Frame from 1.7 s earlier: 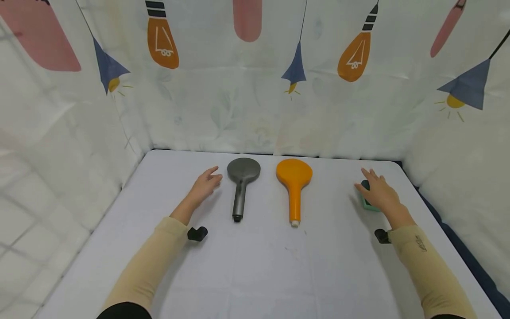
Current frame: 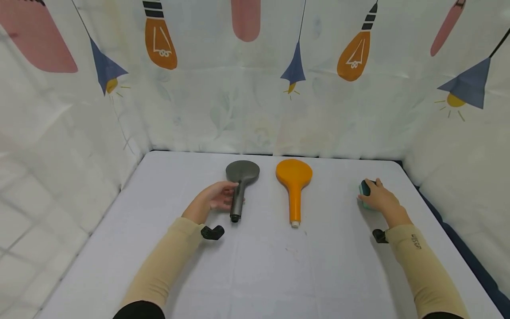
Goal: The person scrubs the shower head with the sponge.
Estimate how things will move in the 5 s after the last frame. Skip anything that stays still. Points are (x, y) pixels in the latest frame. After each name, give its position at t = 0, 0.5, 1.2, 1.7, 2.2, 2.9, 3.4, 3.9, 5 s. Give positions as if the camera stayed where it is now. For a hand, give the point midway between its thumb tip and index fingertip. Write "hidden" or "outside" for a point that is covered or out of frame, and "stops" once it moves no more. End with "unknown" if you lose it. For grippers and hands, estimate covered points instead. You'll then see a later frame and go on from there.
gray shower head: (241, 182) (240, 181) (242, 178) (240, 181) (243, 181) (253, 185) (252, 186) (255, 186) (257, 187)
green and teal sponge: (366, 190) (365, 190) (359, 185) (343, 177) (315, 173) (279, 164) (267, 168) (273, 161) (274, 163)
left hand: (230, 187) (234, 188) (233, 190) (230, 196) (233, 195) (242, 199) (242, 200) (245, 200) (249, 200)
right hand: (360, 189) (361, 189) (356, 183) (336, 176) (306, 173) (271, 166) (257, 173) (265, 166) (264, 169)

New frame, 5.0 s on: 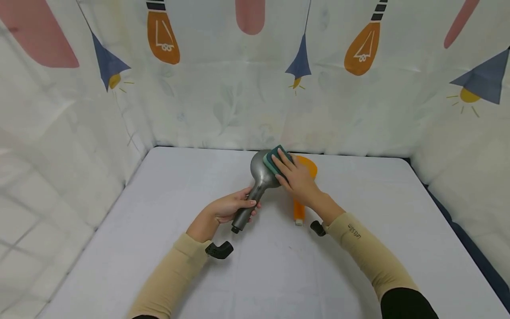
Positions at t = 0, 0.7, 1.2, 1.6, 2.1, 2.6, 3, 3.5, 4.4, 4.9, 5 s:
gray shower head: (261, 185) (259, 185) (258, 186) (259, 186) (261, 188) (258, 191) (258, 184) (257, 184) (254, 178) stops
green and teal sponge: (277, 161) (279, 159) (268, 166) (270, 165) (275, 159) (260, 173) (281, 157) (266, 170) (283, 161) (280, 169) (289, 164)
right hand: (267, 167) (268, 163) (259, 175) (259, 174) (264, 164) (250, 182) (270, 161) (255, 180) (273, 168) (270, 179) (275, 172)

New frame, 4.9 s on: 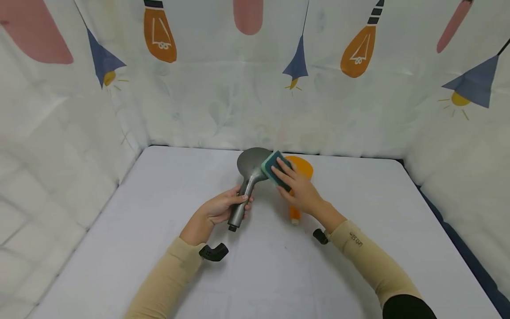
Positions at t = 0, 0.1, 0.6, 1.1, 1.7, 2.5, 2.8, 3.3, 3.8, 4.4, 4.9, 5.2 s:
gray shower head: (250, 178) (250, 177) (254, 179) (254, 185) (256, 183) (259, 186) (258, 193) (261, 188) (264, 189) (262, 189) (257, 193) (265, 188)
green and teal sponge: (277, 169) (286, 164) (274, 168) (265, 175) (269, 167) (276, 158) (259, 173) (274, 158) (272, 159) (256, 165) (251, 171) (267, 154)
left hand: (243, 194) (243, 194) (246, 195) (247, 197) (249, 199) (249, 199) (251, 203) stops
right hand: (267, 179) (272, 172) (264, 178) (256, 184) (257, 175) (265, 165) (250, 184) (263, 165) (262, 168) (248, 178) (243, 183) (254, 163)

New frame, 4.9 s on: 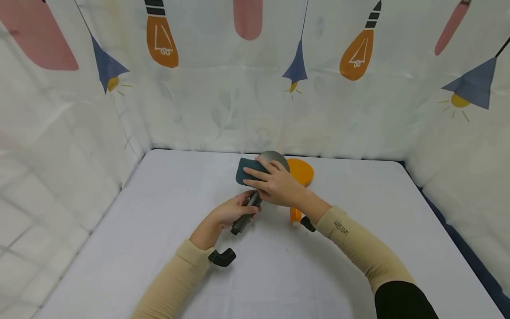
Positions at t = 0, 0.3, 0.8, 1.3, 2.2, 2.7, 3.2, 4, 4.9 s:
gray shower head: (257, 195) (266, 190) (264, 193) (261, 189) (252, 188) (254, 179) stops
green and teal sponge: (252, 173) (267, 156) (258, 167) (262, 164) (262, 173) (271, 165) (281, 158) (269, 175) (285, 164)
left hand: (251, 202) (254, 203) (256, 204) (253, 198) (246, 192) stops
right hand: (243, 185) (255, 165) (249, 180) (250, 175) (252, 183) (261, 174) (268, 167) (263, 186) (273, 176)

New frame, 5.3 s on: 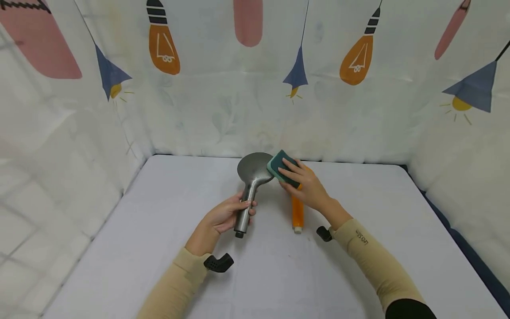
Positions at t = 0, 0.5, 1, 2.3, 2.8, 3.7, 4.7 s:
gray shower head: (252, 183) (253, 185) (256, 195) (263, 204) (268, 201) (269, 203) (262, 198)
green and teal sponge: (284, 168) (279, 171) (268, 182) (260, 182) (283, 162) (270, 167) (267, 179)
left hand: (245, 198) (246, 200) (251, 206) (257, 211) (258, 213) (258, 215) (253, 211)
right hand: (274, 181) (271, 183) (260, 191) (253, 193) (272, 166) (257, 177) (260, 190)

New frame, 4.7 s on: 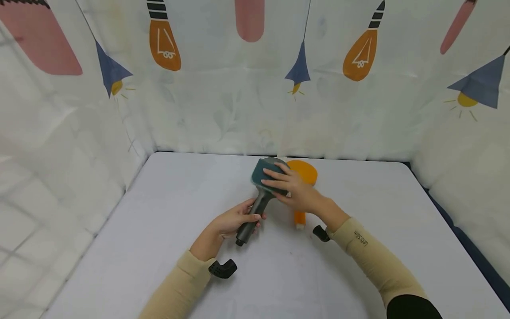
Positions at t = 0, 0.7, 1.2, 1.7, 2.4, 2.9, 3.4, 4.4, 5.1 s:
gray shower head: (264, 196) (259, 188) (255, 181) (252, 183) (260, 185) (263, 188) stops
green and teal sponge: (269, 176) (273, 177) (275, 177) (269, 175) (272, 173) (288, 158) (293, 155) (268, 157) (261, 158)
left hand: (255, 209) (252, 200) (251, 196) (248, 195) (253, 197) (253, 203) (251, 206) (254, 206) (255, 203)
right hand: (261, 188) (267, 189) (270, 188) (263, 187) (264, 182) (278, 164) (284, 155) (257, 166) (251, 169)

